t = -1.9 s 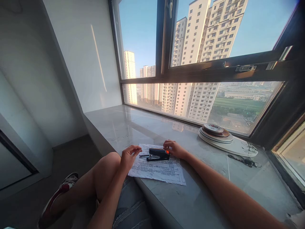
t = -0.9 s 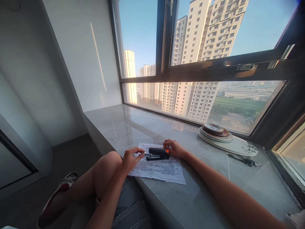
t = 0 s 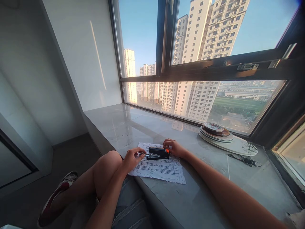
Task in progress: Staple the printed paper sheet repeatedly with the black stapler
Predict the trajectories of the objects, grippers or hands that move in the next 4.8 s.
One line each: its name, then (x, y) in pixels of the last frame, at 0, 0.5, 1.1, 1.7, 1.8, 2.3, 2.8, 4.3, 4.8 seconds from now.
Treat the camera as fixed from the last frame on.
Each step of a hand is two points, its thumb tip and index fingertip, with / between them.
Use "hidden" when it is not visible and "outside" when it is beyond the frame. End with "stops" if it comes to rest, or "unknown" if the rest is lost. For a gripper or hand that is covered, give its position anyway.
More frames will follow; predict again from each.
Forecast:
black stapler: (158, 153) (158, 153) (158, 153) (159, 154) (158, 155) (164, 159) (179, 155) (158, 156) (190, 147)
printed paper sheet: (156, 165) (156, 165) (156, 165) (160, 165) (159, 166) (165, 170) (180, 167) (159, 165) (158, 163)
left hand: (145, 154)/(146, 153) (145, 155)/(147, 154) (145, 155)/(146, 155) (144, 156)/(147, 154) (147, 155)/(150, 152) (140, 146)/(141, 149) (140, 148)/(142, 151) (141, 152)/(143, 151) (141, 152)/(144, 151)
right hand: (164, 147)/(164, 150) (164, 147)/(164, 150) (164, 147)/(164, 150) (156, 156)/(158, 153) (154, 159)/(157, 155) (169, 164)/(157, 154) (171, 143)/(168, 142) (155, 148)/(153, 146) (188, 149)/(187, 146)

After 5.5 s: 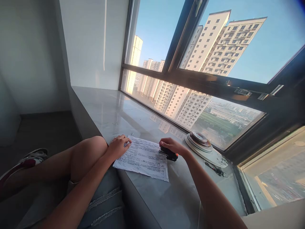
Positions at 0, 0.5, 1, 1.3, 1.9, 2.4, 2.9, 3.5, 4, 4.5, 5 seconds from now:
black stapler: (168, 153) (167, 155) (167, 156) (166, 156) (167, 156) (167, 156) (173, 154) (170, 151) (170, 135) (147, 147) (148, 146)
right hand: (160, 144)/(162, 149) (154, 141)/(161, 148) (154, 144)/(160, 150) (154, 144)/(158, 152) (154, 144)/(158, 152) (154, 145)/(157, 152) (152, 145)/(154, 147) (166, 149)/(166, 148) (171, 138)/(172, 141) (149, 151)/(150, 150) (156, 147)/(150, 145)

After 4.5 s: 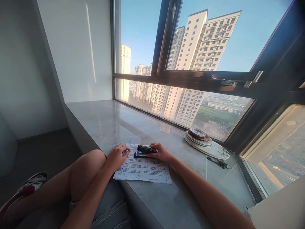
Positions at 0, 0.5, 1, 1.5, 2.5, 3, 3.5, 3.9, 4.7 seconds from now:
black stapler: (146, 152) (146, 151) (146, 152) (145, 152) (137, 151) (146, 146) (141, 153) (139, 151) (143, 155)
strip of metal staples: (124, 153) hidden hidden hidden hidden (122, 144) hidden hidden hidden
left hand: (129, 151)/(131, 150) (128, 150)/(131, 150) (126, 150)/(131, 149) (125, 147)/(129, 147) (128, 147)/(130, 145) (122, 143)/(123, 141) (130, 150)/(130, 147) (134, 157)/(134, 154) (126, 139)/(132, 138)
right hand: (148, 156)/(149, 155) (155, 151)/(149, 150) (156, 151)/(147, 148) (146, 157)/(146, 152) (143, 155)/(135, 152) (145, 151)/(146, 151) (139, 156)/(136, 148) (137, 162)/(131, 162) (159, 143)/(157, 144)

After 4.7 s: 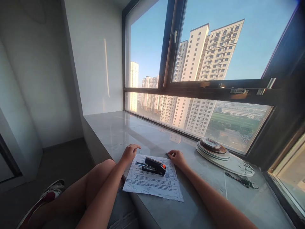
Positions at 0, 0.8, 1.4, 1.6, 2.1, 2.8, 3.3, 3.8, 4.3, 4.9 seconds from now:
strip of metal staples: hidden (138, 153) (135, 147) (134, 145) (130, 148) (135, 164) hidden hidden hidden hidden
left hand: (137, 149)/(142, 148) (137, 152)/(140, 152) (135, 147)/(136, 146) (132, 146)/(133, 145) (130, 146)/(130, 145) (135, 168)/(138, 161) (132, 161)/(139, 158) (133, 161)/(138, 159) (131, 157)/(134, 155) (138, 162)/(139, 161)
right hand: (169, 154)/(168, 155) (159, 158)/(157, 160) (159, 159)/(156, 162) (160, 157)/(157, 160) (164, 153)/(162, 154) (163, 155)/(160, 156) (162, 156)/(160, 158) stops

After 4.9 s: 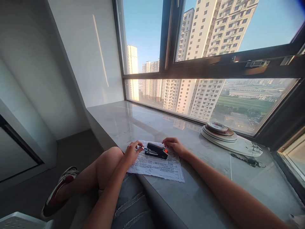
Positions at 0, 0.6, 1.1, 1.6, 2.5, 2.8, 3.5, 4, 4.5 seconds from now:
black stapler: (157, 151) (157, 151) (153, 149) (170, 149) (132, 155) (132, 155) (132, 155) (159, 149) (174, 149)
printed paper sheet: (156, 162) (156, 162) (157, 162) (172, 160) (141, 161) (144, 162) stops
left hand: (142, 148)/(143, 147) (140, 148)/(141, 145) (147, 159)/(148, 142) (137, 145)/(139, 146) (133, 142)/(134, 143) (133, 143)/(135, 144) (142, 152)/(144, 148) stops
right hand: (165, 143)/(163, 144) (166, 139)/(163, 141) (152, 151)/(152, 148) (172, 153)/(173, 150) (145, 141)/(143, 141) (149, 141)/(145, 140) (153, 140)/(154, 142) (170, 143)/(174, 141) (181, 148)/(182, 147)

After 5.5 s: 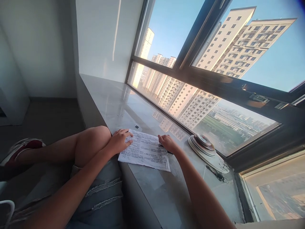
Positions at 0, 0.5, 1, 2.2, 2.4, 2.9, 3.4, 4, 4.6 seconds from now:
black stapler: (167, 148) (166, 147) hidden (170, 143) (172, 144) (170, 133) (155, 139) (158, 141) (149, 132)
left hand: (132, 141)/(133, 137) (132, 140)/(133, 136) (132, 140)/(133, 137) (132, 140)/(133, 136) (132, 140)/(133, 136) (132, 140)/(134, 136) (132, 140)/(134, 138) (136, 146)/(134, 133) (130, 130)/(130, 124)
right hand: (158, 135)/(162, 145) (157, 137)/(161, 145) (157, 137)/(160, 146) (157, 144)/(159, 139) (170, 147)/(169, 146) (165, 134)/(167, 137) (153, 141)/(147, 140) (153, 143)/(147, 138) (147, 143)/(140, 135)

